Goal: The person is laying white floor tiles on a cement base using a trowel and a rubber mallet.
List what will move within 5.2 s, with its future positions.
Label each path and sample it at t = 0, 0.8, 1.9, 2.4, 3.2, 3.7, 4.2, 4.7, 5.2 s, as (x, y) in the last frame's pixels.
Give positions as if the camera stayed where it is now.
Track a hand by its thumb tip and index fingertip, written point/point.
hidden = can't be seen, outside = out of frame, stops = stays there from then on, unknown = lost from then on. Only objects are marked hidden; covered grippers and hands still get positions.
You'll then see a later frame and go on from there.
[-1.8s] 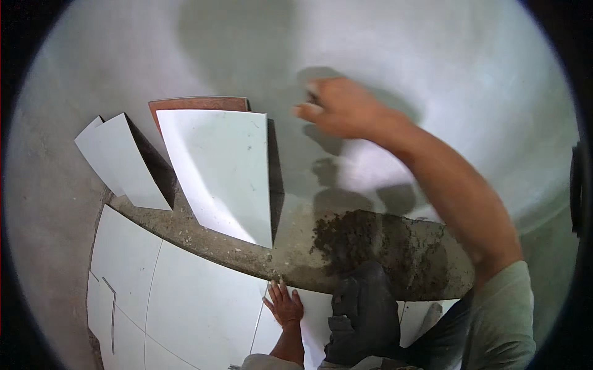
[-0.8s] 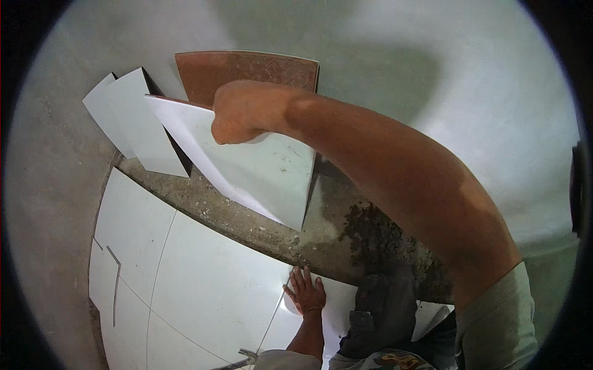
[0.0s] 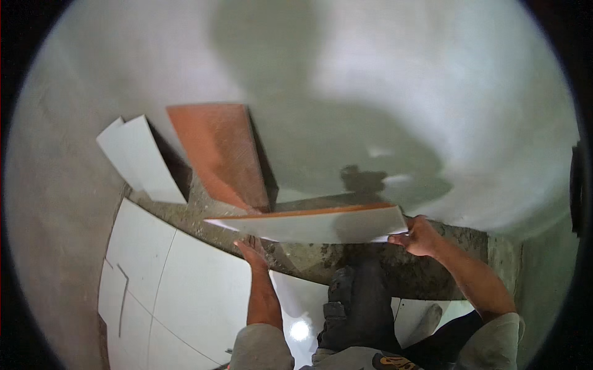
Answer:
large white floor tile: (310, 227) (462, 195) (439, 260) (442, 260) (443, 264) (445, 263) (443, 262) (444, 260) (449, 262)
left hand: (235, 243)/(245, 236) (318, 195)/(323, 183) (400, 245)/(390, 245) (405, 243)/(396, 247) (399, 243)/(391, 245) (403, 242)/(393, 245) (402, 276)/(392, 266) (396, 292)/(382, 286) (391, 293)/(380, 287)
right hand: (392, 240)/(387, 228) (528, 264)/(526, 248) (487, 262)/(483, 267) (484, 264)/(483, 267) (484, 268)/(484, 269) (485, 289)/(483, 291) (480, 298)/(477, 307) stops

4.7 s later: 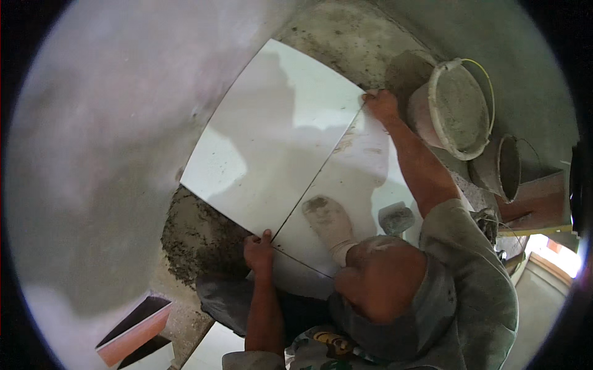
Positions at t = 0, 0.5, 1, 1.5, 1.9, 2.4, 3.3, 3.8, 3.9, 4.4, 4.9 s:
rubber mallet with wooden handle: (397, 224) (397, 224) (397, 224) (397, 224) (397, 224) (397, 224) (397, 224) (397, 224) (397, 224) (401, 247) (399, 195)
left hand: (270, 231)/(258, 239) (270, 235)/(258, 242) (276, 237)/(257, 240) (269, 235)/(252, 239) (274, 233)/(256, 240) (268, 231)/(253, 238) (257, 223)/(247, 235) (260, 223)/(253, 223) (248, 225)/(236, 218) (260, 225)/(246, 217) (281, 191)/(264, 173)
right hand: (363, 97)/(375, 100) (364, 100)/(372, 103) (369, 100)/(376, 101) (358, 101)/(363, 101) (361, 103)/(365, 101) (355, 102)/(362, 99) (321, 88)/(336, 77) (378, 116)/(383, 122) (380, 134)/(389, 135) (397, 236)/(402, 231) (387, 181)/(390, 188)

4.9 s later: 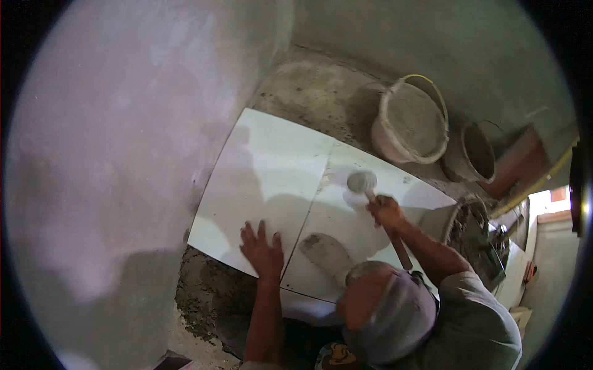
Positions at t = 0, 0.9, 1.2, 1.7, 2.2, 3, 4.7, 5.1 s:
rubber mallet with wooden handle: (380, 211) (325, 152) (319, 146) (319, 151) (315, 150) (315, 150) (360, 192) (360, 192)
left hand: (278, 236)/(261, 223) (313, 208)/(287, 193) (312, 208)/(286, 194) (312, 207)/(287, 194) (312, 207)/(287, 194) (309, 211)/(284, 196) (241, 262)/(240, 268) (236, 264)/(236, 269)
right hand: (368, 204)/(373, 210) (321, 148)/(326, 166) (316, 143)/(321, 162) (316, 146)/(324, 164) (313, 144)/(319, 162) (309, 148)/(314, 168) (296, 130)/(306, 126) (297, 131)/(311, 127)

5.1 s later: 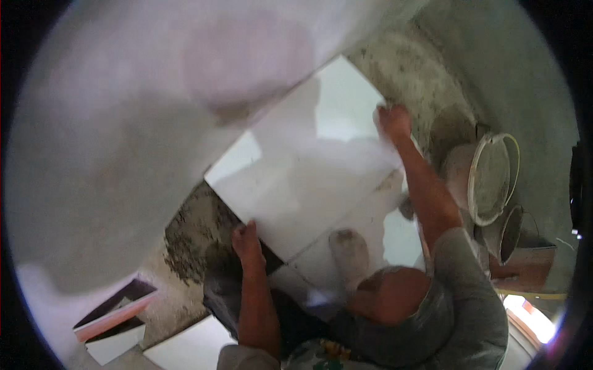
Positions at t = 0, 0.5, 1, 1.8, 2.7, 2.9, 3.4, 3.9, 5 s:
rubber mallet with wooden handle: (410, 213) (410, 213) (410, 213) (410, 213) (410, 213) (410, 213) (410, 213) (410, 213) (394, 149)
left hand: (251, 221)/(247, 223) (251, 224)/(247, 227) (253, 224)/(251, 223) (248, 231)/(247, 226) (252, 231)/(254, 229) (251, 232)/(253, 230) (258, 232)/(255, 229) (329, 183)/(307, 159) (336, 178)/(314, 151)
right hand: (378, 108)/(392, 111) (379, 109)/(391, 113) (379, 107)/(391, 110) (412, 142)/(415, 139) (410, 139)/(418, 146) (408, 138)/(416, 144) (410, 140)/(416, 144) (424, 208)/(440, 196) (380, 144)/(384, 150)

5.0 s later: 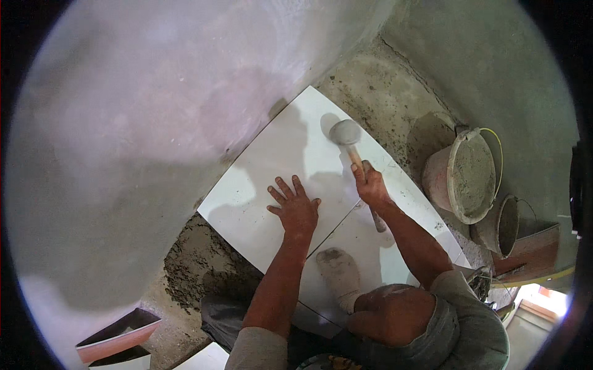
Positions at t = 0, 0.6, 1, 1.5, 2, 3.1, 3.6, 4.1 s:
large white floor tile: (293, 181) (293, 181) (293, 185) (294, 188) (306, 214) (214, 221) (122, 316) (121, 356)
rubber mallet with wooden handle: (357, 165) (412, 217) (406, 225) stops
left hand: (317, 202)/(293, 179) (267, 247)/(243, 240) (249, 251)/(236, 251) (238, 252)/(242, 256) (228, 272)/(240, 266) (208, 308)/(223, 296) (173, 338)/(178, 326) (220, 344)/(213, 348)
right hand: (354, 164)/(360, 169) (408, 222)/(416, 223) (376, 140)/(385, 135) (354, 117)/(364, 123) (390, 146)/(403, 157) (153, 227)/(201, 172) unknown

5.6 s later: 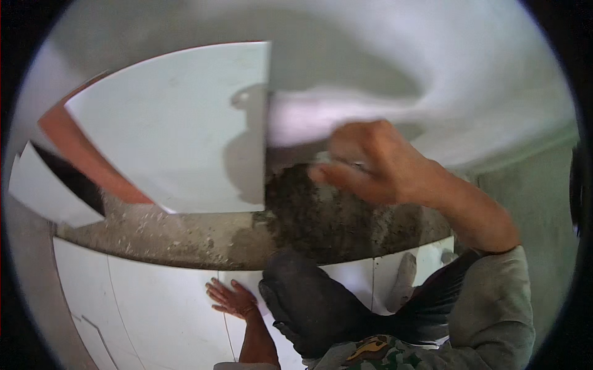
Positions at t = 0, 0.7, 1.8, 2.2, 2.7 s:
left hand: (231, 284)/(212, 281) (274, 213)/(271, 218) (343, 212)/(334, 234) (329, 230)/(319, 239) (337, 224)/(331, 219)
right hand: (322, 178)/(355, 170) (495, 238)/(495, 228) (499, 216)/(502, 218) (439, 234)/(444, 240) (427, 246)/(431, 250)

